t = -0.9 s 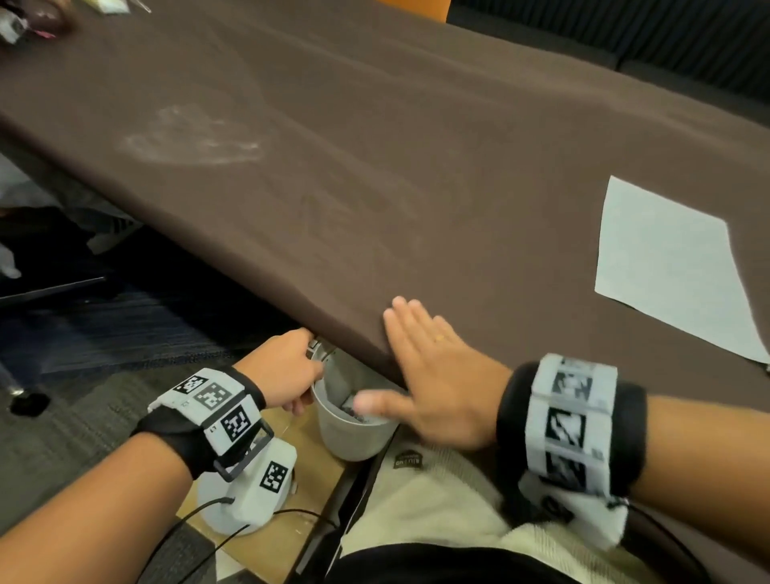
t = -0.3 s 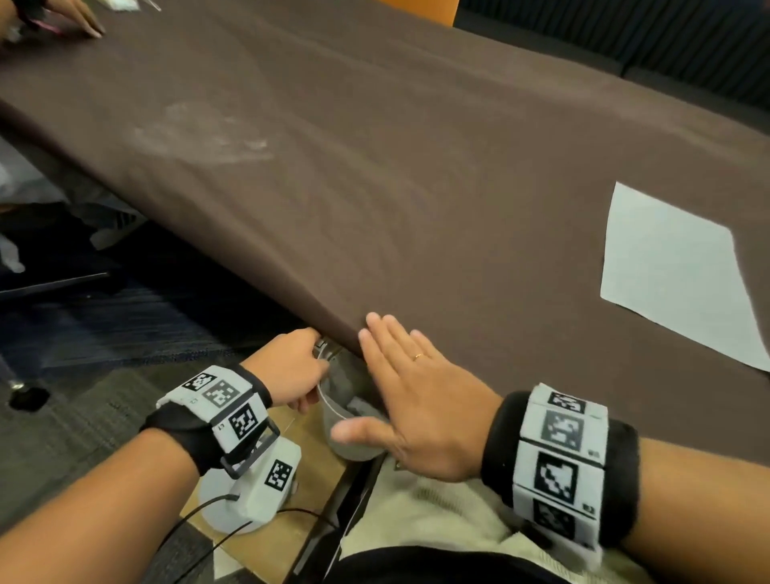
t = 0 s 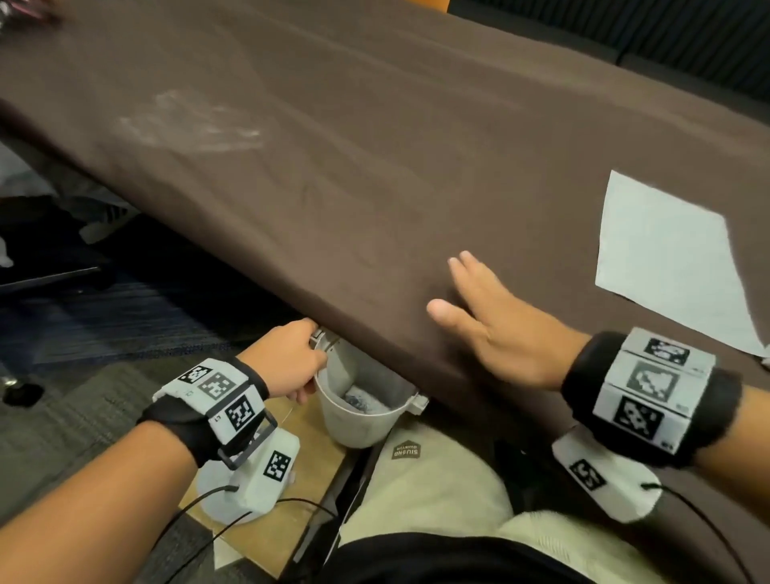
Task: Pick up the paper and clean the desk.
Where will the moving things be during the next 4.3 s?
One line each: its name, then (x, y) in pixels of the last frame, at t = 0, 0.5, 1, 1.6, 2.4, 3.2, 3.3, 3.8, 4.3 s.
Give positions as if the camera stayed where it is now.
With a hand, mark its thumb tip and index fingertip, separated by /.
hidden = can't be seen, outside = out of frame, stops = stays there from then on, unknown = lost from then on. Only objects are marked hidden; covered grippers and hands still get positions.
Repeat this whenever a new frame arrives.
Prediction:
small grey plastic bucket: (363, 397) (356, 397) (342, 396) (362, 393) (348, 394) (353, 393) (359, 394) (360, 397) (353, 396)
right hand: (424, 317)/(440, 269) (379, 403)/(371, 322) (334, 493)/(344, 372) (363, 351)/(399, 280) (358, 475)/(346, 358) (370, 483)/(367, 362) (379, 408)/(380, 310) (378, 454)/(370, 342) (354, 452)/(363, 340)

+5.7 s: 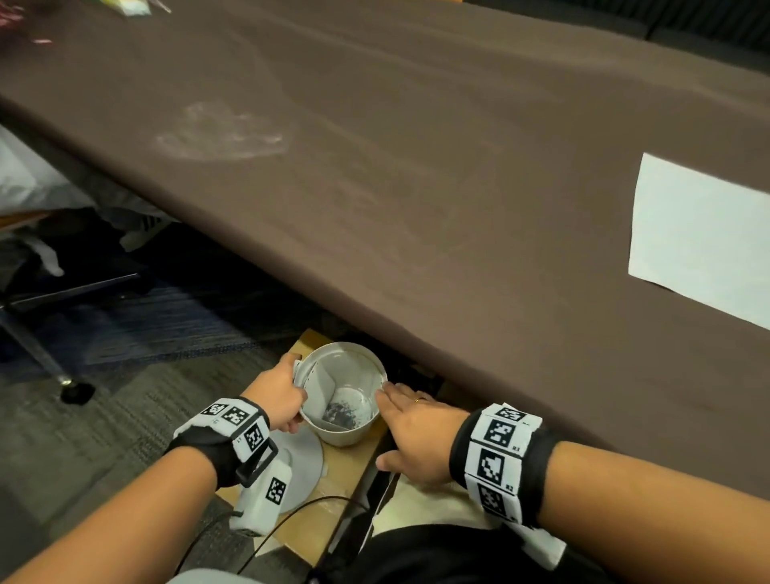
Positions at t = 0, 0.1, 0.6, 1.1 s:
small grey plastic bucket: (342, 393) (341, 391) (384, 392) hidden
left hand: (299, 388)/(304, 359) (305, 383)/(299, 354) (449, 272)/(419, 271) unknown
right hand: (378, 455)/(374, 383) (376, 456)/(371, 385) (454, 381)/(428, 331) unknown

